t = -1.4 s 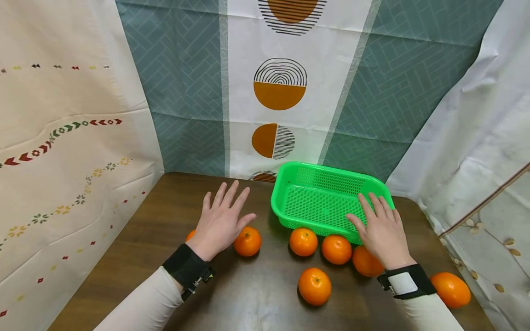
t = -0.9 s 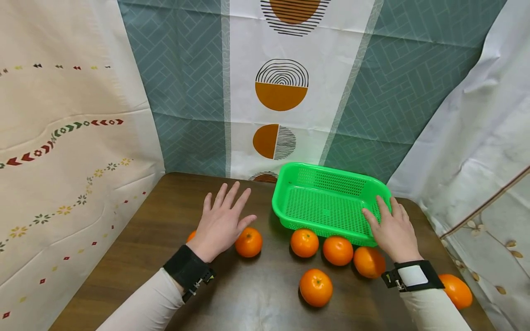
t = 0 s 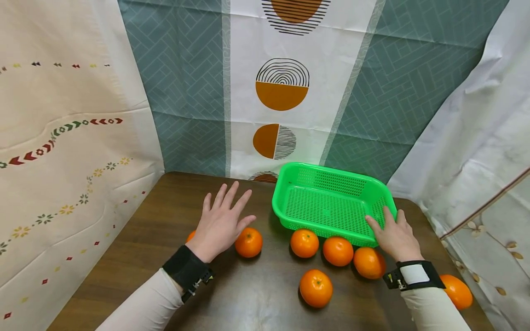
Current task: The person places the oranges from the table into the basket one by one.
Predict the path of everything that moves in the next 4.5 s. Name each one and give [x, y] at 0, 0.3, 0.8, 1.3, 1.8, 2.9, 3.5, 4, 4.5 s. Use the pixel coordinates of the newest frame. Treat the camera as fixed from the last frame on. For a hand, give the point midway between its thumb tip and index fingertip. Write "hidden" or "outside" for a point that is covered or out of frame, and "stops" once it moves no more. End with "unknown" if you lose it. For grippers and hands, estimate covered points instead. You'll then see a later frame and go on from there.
green plastic basket: [335, 204] [335, 204] [333, 205] [326, 204] [321, 203] [311, 201] [306, 200] [301, 200] [295, 199]
left hand: [249, 205] [249, 206] [248, 207] [246, 202] [251, 203] [272, 219] [268, 223] [263, 224] [257, 223]
right hand: [377, 212] [377, 213] [375, 213] [368, 212] [363, 212] [352, 210] [348, 210] [347, 212] [346, 214]

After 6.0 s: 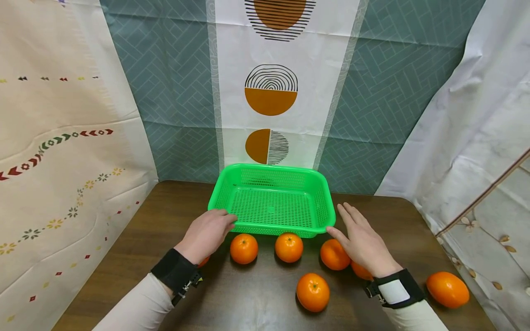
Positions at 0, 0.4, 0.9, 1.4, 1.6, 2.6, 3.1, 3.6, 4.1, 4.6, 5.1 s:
left hand: [231, 226] [231, 225] [229, 226] [230, 226] [231, 221] [212, 235] [208, 243] [209, 251] stops
right hand: [331, 217] [328, 217] [319, 217] [307, 218] [305, 217] [295, 222] stops

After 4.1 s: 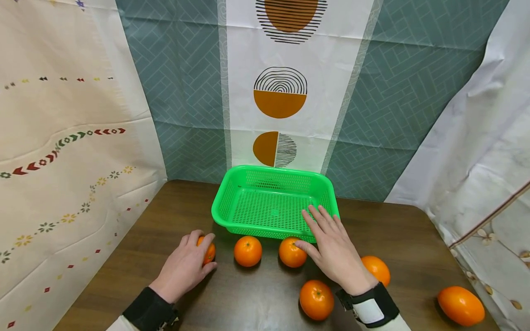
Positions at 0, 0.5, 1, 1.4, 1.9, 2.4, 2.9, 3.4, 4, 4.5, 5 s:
orange: [202, 250] [202, 250] [201, 248] [194, 239] [192, 222] [210, 206] [222, 198] [230, 194] [239, 192] [246, 191] [245, 189]
left hand: [212, 252] [212, 252] [210, 250] [202, 237] [200, 220] [220, 205] [231, 198] [238, 195] [246, 190] [253, 191] [252, 189]

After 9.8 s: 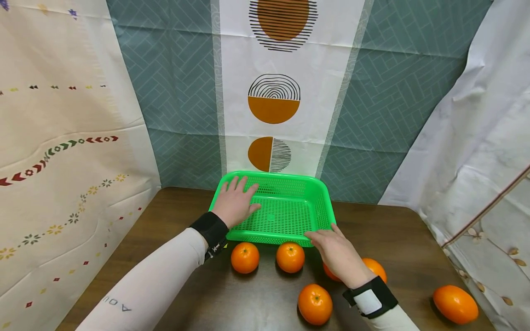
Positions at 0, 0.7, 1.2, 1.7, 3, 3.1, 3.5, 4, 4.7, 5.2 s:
left hand: [256, 196] [259, 201] [259, 205] [257, 214] [255, 246] [254, 248] [254, 254] [253, 258] stops

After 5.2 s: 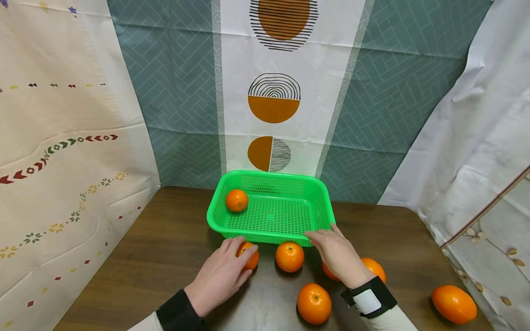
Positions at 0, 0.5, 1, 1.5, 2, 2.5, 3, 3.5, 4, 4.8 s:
orange: [244, 257] [244, 257] [245, 259] [244, 260] [244, 260] [246, 261] [247, 257] [245, 245] [245, 229] [246, 219]
left hand: [251, 261] [253, 262] [254, 264] [253, 266] [252, 267] [254, 268] [254, 264] [252, 252] [253, 237] [253, 225]

